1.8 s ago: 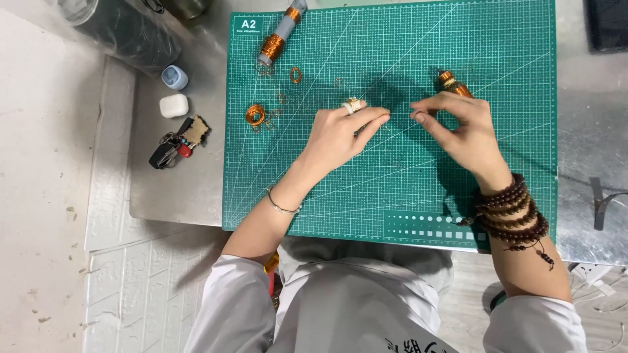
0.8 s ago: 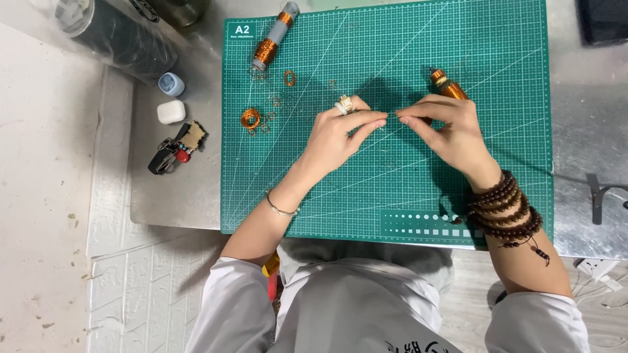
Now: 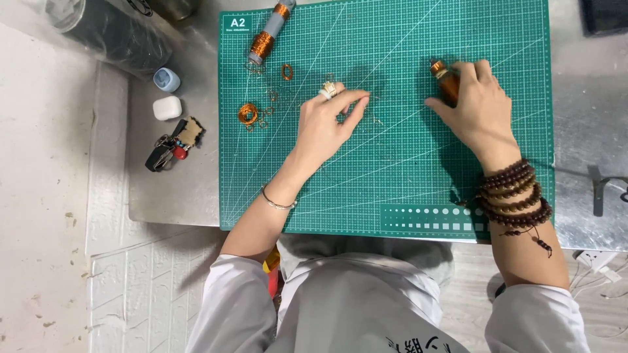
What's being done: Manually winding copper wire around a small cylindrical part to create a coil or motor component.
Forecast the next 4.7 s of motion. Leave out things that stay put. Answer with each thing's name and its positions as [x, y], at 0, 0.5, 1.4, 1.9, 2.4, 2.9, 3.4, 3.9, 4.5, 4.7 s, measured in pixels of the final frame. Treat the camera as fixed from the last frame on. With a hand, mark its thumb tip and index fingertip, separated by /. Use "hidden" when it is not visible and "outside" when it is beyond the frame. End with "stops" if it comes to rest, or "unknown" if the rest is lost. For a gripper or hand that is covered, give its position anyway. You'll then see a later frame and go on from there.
copper-wound cylindrical rotor: [446, 82] [419, 91] [422, 101] [416, 102] [412, 103] [409, 106] [409, 95] [418, 98] [430, 102] [424, 106]
thin copper wire strand: [372, 96] [377, 97] [380, 97] [380, 96] [380, 98] [382, 100] [385, 101] stops
left hand: [366, 100]/[368, 93] [368, 103]/[372, 95] [371, 106]/[375, 96] [371, 105]/[374, 94] [370, 102]/[376, 96] [374, 108]/[377, 97] stops
right hand: [426, 100]/[457, 70] [425, 92]/[408, 82] [419, 114]/[398, 75] [407, 112]/[415, 93] [408, 116]/[397, 95] [407, 116]/[397, 96] [402, 111]/[403, 76] [408, 106]/[413, 79] [412, 105]/[433, 107] [407, 118]/[416, 98]

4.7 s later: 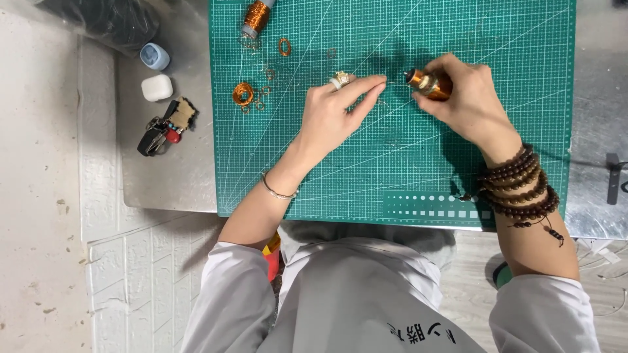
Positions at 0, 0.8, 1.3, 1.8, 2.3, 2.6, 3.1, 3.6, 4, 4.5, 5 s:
copper-wound cylindrical rotor: [433, 85] [418, 95] [417, 96] [413, 98] [415, 96] [415, 98] [415, 98] [414, 99] [411, 101] [411, 103] [411, 106]
thin copper wire strand: [394, 82] [392, 90] [391, 90] [389, 90] [392, 93] [393, 94] [393, 93] [397, 96] [398, 98] stops
left hand: [381, 89]/[384, 77] [385, 95]/[389, 85] [384, 95]/[388, 85] [382, 94]/[385, 85] [384, 98]/[387, 89] [386, 99]/[388, 88] [386, 99]/[390, 89] [391, 98]/[394, 95] [394, 102]/[397, 98] [391, 99]/[397, 94] [391, 101]/[402, 96]
right hand: [414, 98]/[424, 76] [403, 104]/[412, 85] [403, 104]/[413, 88] [402, 105]/[410, 92] [406, 105]/[414, 93] [406, 107]/[414, 96] [405, 107]/[416, 99] [402, 111]/[412, 94] [397, 113]/[409, 96] [396, 115]/[402, 99] [395, 119]/[398, 103]

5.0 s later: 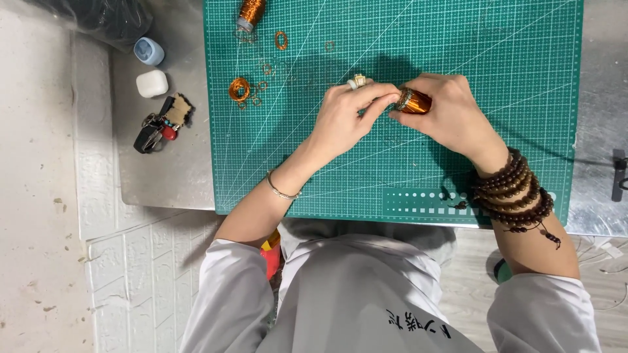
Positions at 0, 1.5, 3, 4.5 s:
right hand: [396, 115]/[399, 98] [396, 107]/[400, 86] stops

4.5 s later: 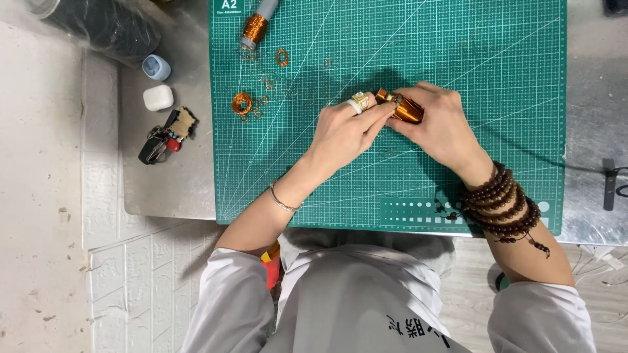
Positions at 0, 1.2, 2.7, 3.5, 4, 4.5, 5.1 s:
copper-wound cylindrical rotor: [404, 108] [401, 88] [394, 140] [394, 118] [404, 100] [388, 124] [402, 96]
thin copper wire strand: [395, 106] [391, 95] [392, 118] [393, 106] [404, 118] [385, 92] [375, 111]
left hand: [385, 112]/[391, 110] [382, 104]/[391, 97] [386, 119]/[388, 121] [385, 109]/[392, 105] [394, 120]/[400, 118] [376, 89]/[380, 85] [370, 115]/[370, 117]
right hand: [390, 118]/[393, 96] [402, 98]/[391, 66] [389, 159]/[399, 124] [380, 131]/[398, 97] [389, 107]/[410, 90] [377, 138]/[391, 94] [398, 107]/[400, 85]

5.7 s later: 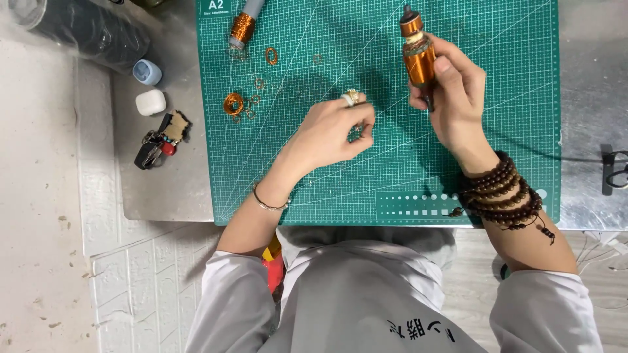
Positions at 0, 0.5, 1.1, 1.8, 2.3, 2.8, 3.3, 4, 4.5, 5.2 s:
copper-wound cylindrical rotor: [419, 60] [425, 63] [397, 73] [397, 76] [402, 81] [402, 93] [399, 97] [380, 141] [397, 94] [398, 88]
thin copper wire strand: hidden hidden [379, 85] [390, 100] [391, 102] [380, 94] [378, 96] [369, 109] [385, 105] [385, 108]
left hand: [368, 131]/[363, 134] [383, 142]/[378, 146] [380, 101]/[374, 84] [385, 107]/[389, 97] [384, 108]/[387, 103] [369, 97]/[376, 92] [370, 97]/[372, 96] [363, 101]/[363, 101] [376, 109]/[380, 105] [377, 110]/[382, 111]
right hand: [439, 60]/[416, 40] [423, 63]/[418, 56] [393, 85]/[394, 61] [395, 84]/[397, 75] [406, 80]/[395, 74] [409, 86]/[382, 73] [408, 89]/[402, 84] [379, 154]/[369, 88] [382, 104]/[418, 42] [385, 98]/[393, 72]

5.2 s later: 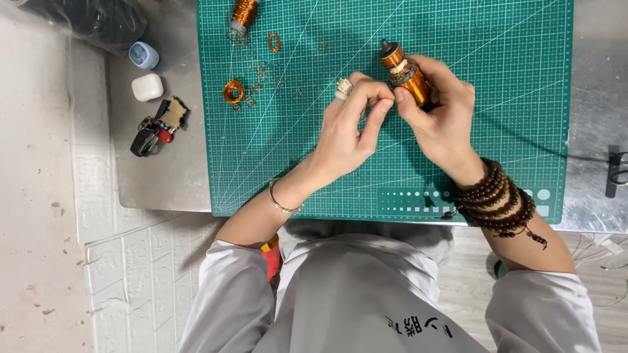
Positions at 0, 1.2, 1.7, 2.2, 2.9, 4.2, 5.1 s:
copper-wound cylindrical rotor: [407, 79] [408, 88] [416, 89] [419, 84] [410, 94] [394, 88] [361, 82]
thin copper wire strand: [394, 99] [393, 95] [389, 89] [387, 83] [386, 82] hidden [396, 68]
left hand: [385, 102]/[390, 102] [381, 99]/[387, 102] [377, 91]/[380, 95] [370, 84]/[373, 86] [372, 85]/[382, 83] [391, 95]/[399, 52] [348, 76]/[372, 44]
right hand: [394, 89]/[403, 62] [414, 86]/[388, 68] [427, 77]/[421, 75] [423, 83]/[428, 80] [417, 93]/[383, 89] [383, 94]/[393, 70] [420, 64]/[417, 66]

